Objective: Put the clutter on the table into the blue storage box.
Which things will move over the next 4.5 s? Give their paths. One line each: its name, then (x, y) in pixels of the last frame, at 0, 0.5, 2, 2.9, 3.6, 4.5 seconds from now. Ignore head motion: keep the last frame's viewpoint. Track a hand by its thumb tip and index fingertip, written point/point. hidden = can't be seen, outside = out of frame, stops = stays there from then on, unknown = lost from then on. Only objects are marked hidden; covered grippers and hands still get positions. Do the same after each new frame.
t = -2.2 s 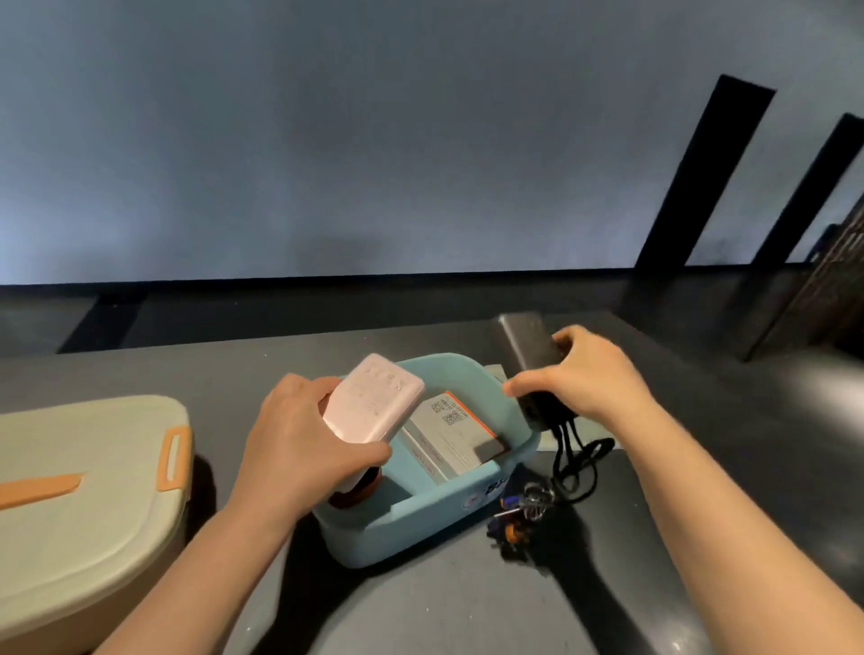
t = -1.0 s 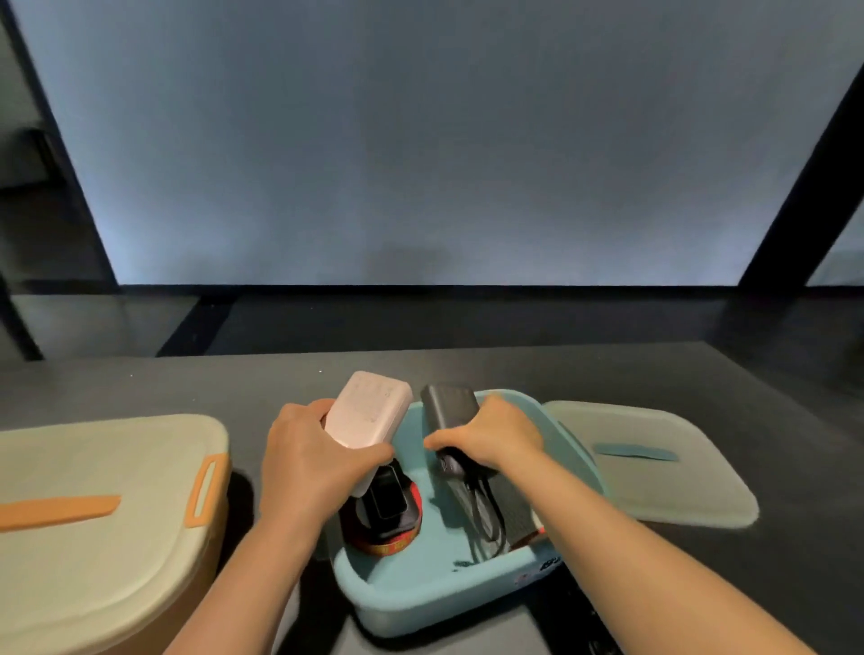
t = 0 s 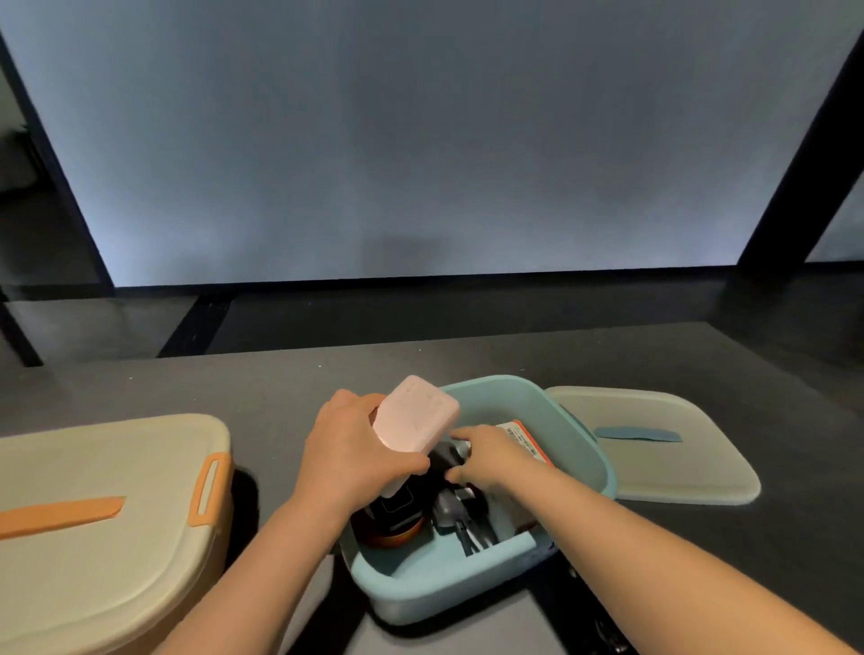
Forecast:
pink power bank: (413, 416) (446, 452) stops
black power bank with cables: (455, 486) (452, 513) (452, 513) (452, 513) (452, 513) hidden
key bunch with black strap and wooden charm: (607, 635) (607, 635) (618, 627) (639, 545) (407, 555) hidden
left hand: (431, 463)/(405, 417) (466, 473)/(418, 446) (607, 543)/(619, 524) (434, 540)/(441, 545) (385, 550)/(382, 534) unknown
right hand: (447, 470)/(449, 436) (516, 454)/(507, 425) (604, 626)/(617, 620) (627, 446)/(651, 459) (419, 512)/(428, 520) unknown

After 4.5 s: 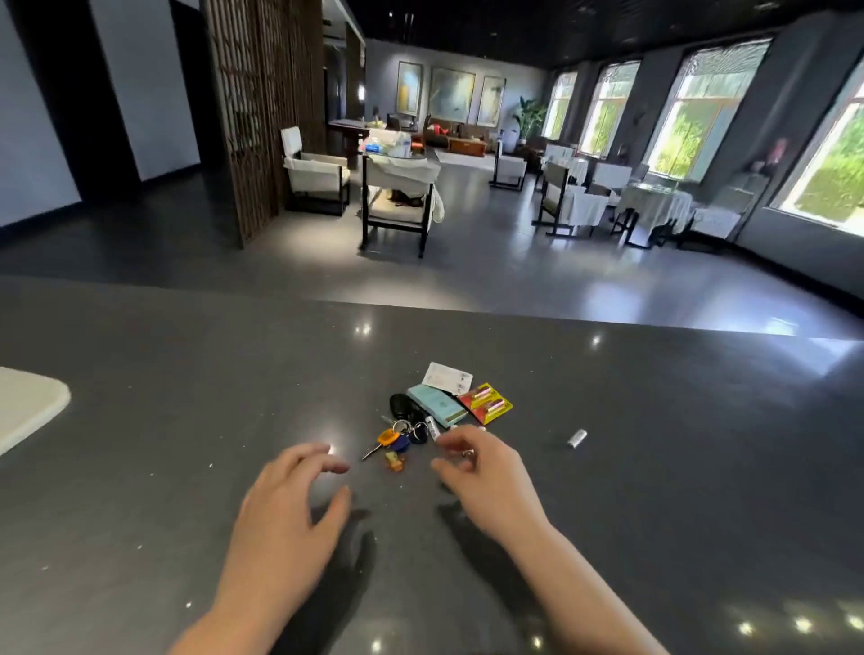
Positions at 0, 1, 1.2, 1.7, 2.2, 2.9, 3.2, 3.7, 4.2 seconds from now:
pair of white batteries: hidden (459, 439) (461, 441) (466, 444) (417, 446) outside hidden hidden hidden
pair of white batteries: hidden (477, 438) (479, 439) (490, 445) (473, 433) outside outside outside outside
left hand: (346, 496)/(352, 478) (471, 464)/(472, 418) (478, 459)/(477, 424) (469, 458)/(470, 435) (425, 461)/(418, 432) outside unknown
right hand: (431, 463)/(431, 449) (465, 463)/(471, 418) (462, 458)/(463, 418) (475, 457)/(479, 439) (467, 451)/(456, 424) outside outside outside outside

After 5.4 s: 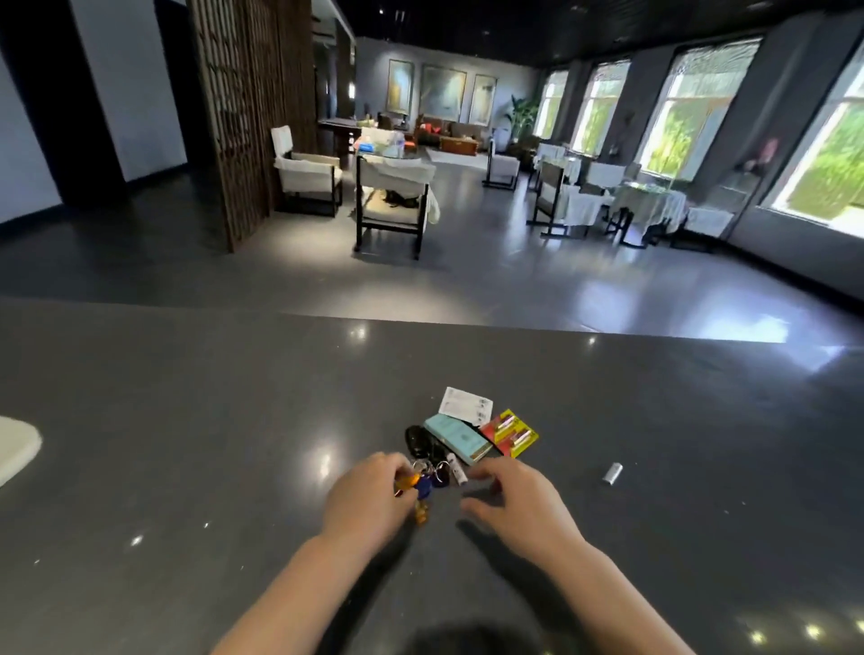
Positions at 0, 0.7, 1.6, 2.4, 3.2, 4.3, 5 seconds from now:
key bunch with orange key and black car fob: (421, 470) (423, 469) (538, 468) (530, 475) outside hidden hidden
single white battery: (456, 469) (461, 468) (620, 476) (594, 461) outside hidden hidden
single white battery: (613, 473) (613, 473) (610, 472) (584, 461) outside hidden hidden
left hand: (416, 489)/(417, 475) (426, 472)/(417, 473) (544, 435)/(540, 438) (533, 446)/(528, 447) unknown
right hand: (462, 502)/(462, 471) (457, 485)/(440, 438) (596, 479)/(619, 472) (568, 471)/(583, 449) outside unknown

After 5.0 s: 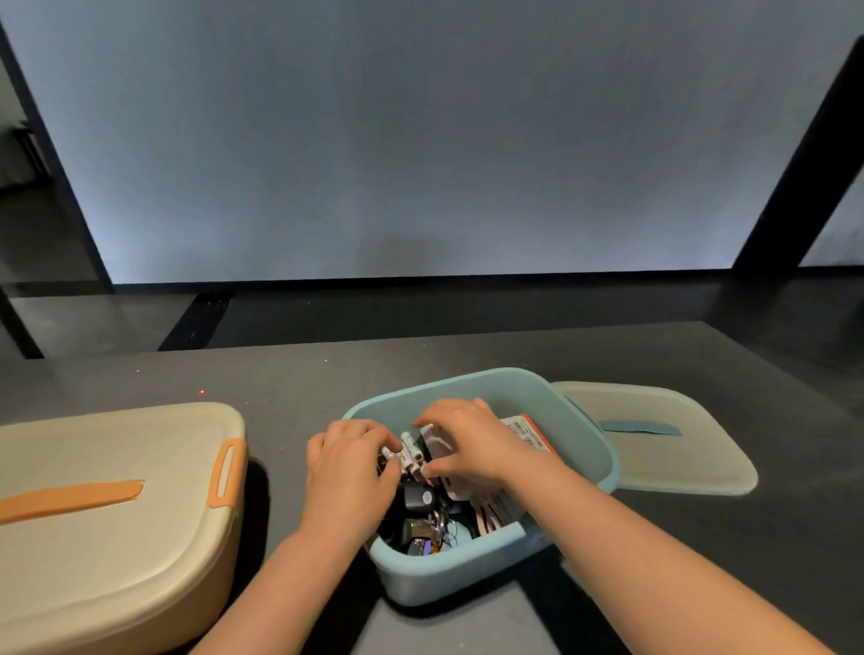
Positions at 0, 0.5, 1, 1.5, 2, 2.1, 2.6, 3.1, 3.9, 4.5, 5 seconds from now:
small teal box: outside outside outside outside outside outside outside outside outside (402, 471) (453, 448)
yellow and red battery pack: hidden hidden hidden hidden hidden outside outside outside outside (548, 435) (519, 448)
battery pack with white printed back: outside outside outside outside outside outside outside outside outside (521, 439) (514, 452)
left hand: (399, 451)/(403, 447) outside outside unknown
right hand: (420, 464)/(412, 419) outside unknown

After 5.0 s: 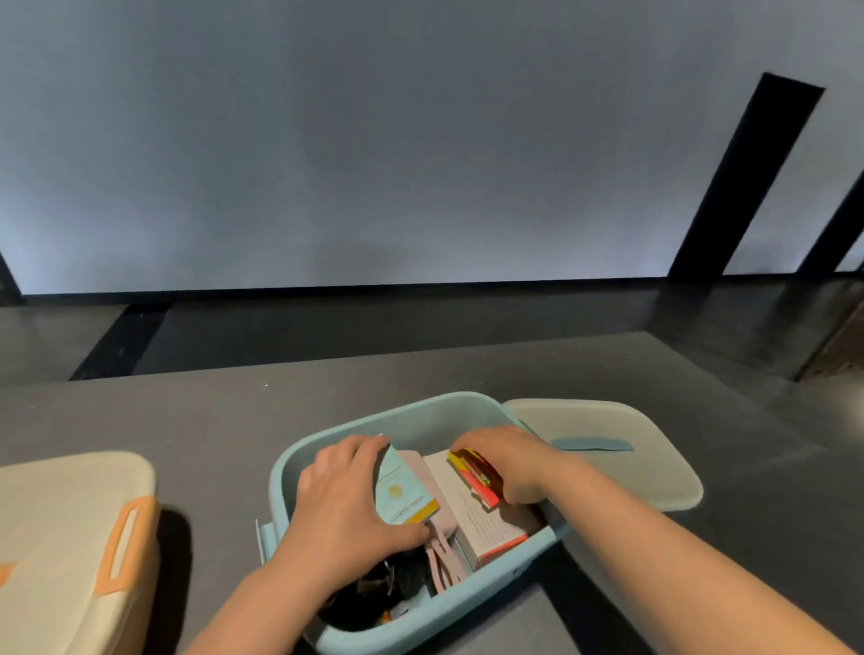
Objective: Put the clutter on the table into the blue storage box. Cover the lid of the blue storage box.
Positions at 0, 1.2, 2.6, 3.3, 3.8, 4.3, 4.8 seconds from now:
small teal box: (401, 492) (447, 483) (447, 483) hidden hidden hidden hidden
yellow and red battery pack: (474, 478) (525, 501) hidden hidden hidden hidden hidden
battery pack with white printed back: (468, 483) (520, 528) hidden hidden hidden hidden hidden
cream lid with blue handle: (605, 450) (605, 450) (597, 467) (518, 483) (436, 521) (420, 515) (419, 513)
left hand: (440, 531)/(395, 428) (532, 552)/(511, 508) (580, 437)/(575, 425) (313, 499)/(325, 460) (341, 502)/(330, 458) (452, 498)/(442, 456) (450, 495)/(443, 457)
right hand: (492, 492)/(449, 451) (566, 541)/(531, 491) (597, 452)/(599, 445) (502, 455)/(516, 455) (425, 499)/(416, 477) (525, 507)/(548, 500) (533, 504)/(546, 477)

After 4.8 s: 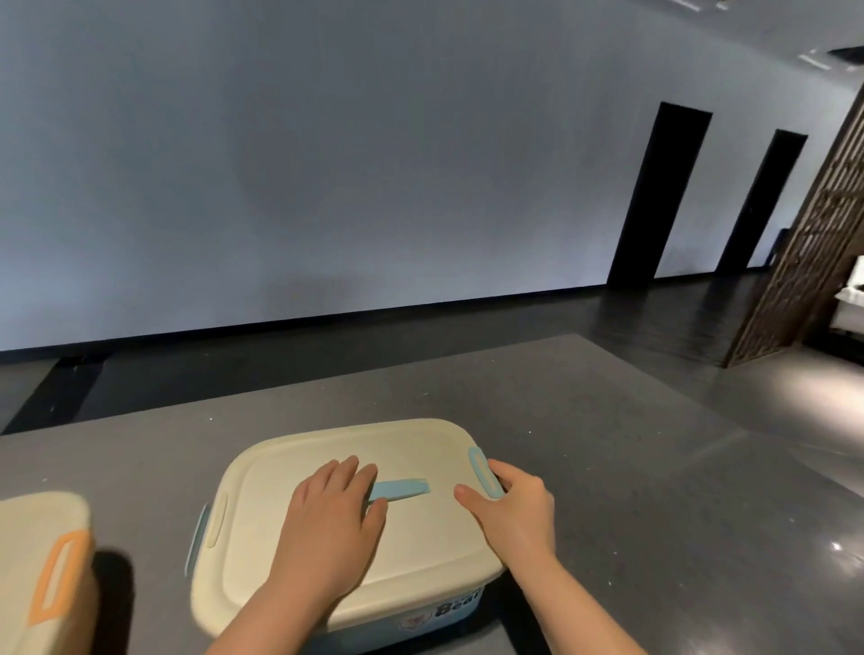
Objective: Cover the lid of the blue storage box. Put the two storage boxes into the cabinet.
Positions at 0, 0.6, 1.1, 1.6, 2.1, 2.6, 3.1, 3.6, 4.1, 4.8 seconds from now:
cream lid with blue handle: (354, 511) (373, 514) (372, 515) (375, 512) (365, 514) (546, 640) hidden hidden hidden hidden
blue storage box: (371, 605) (371, 605) (371, 605) (371, 605) (364, 617) outside hidden hidden hidden hidden
left hand: (381, 490)/(376, 458) (242, 529)/(216, 517) (243, 530)/(210, 492) (249, 522)/(217, 486) (293, 500)/(231, 472) (466, 571)/(431, 502) unknown
right hand: (457, 489)/(469, 465) (296, 537)/(290, 488) (297, 538)/(293, 488) (297, 532)/(292, 483) (452, 477)/(476, 469) outside/(729, 644) unknown

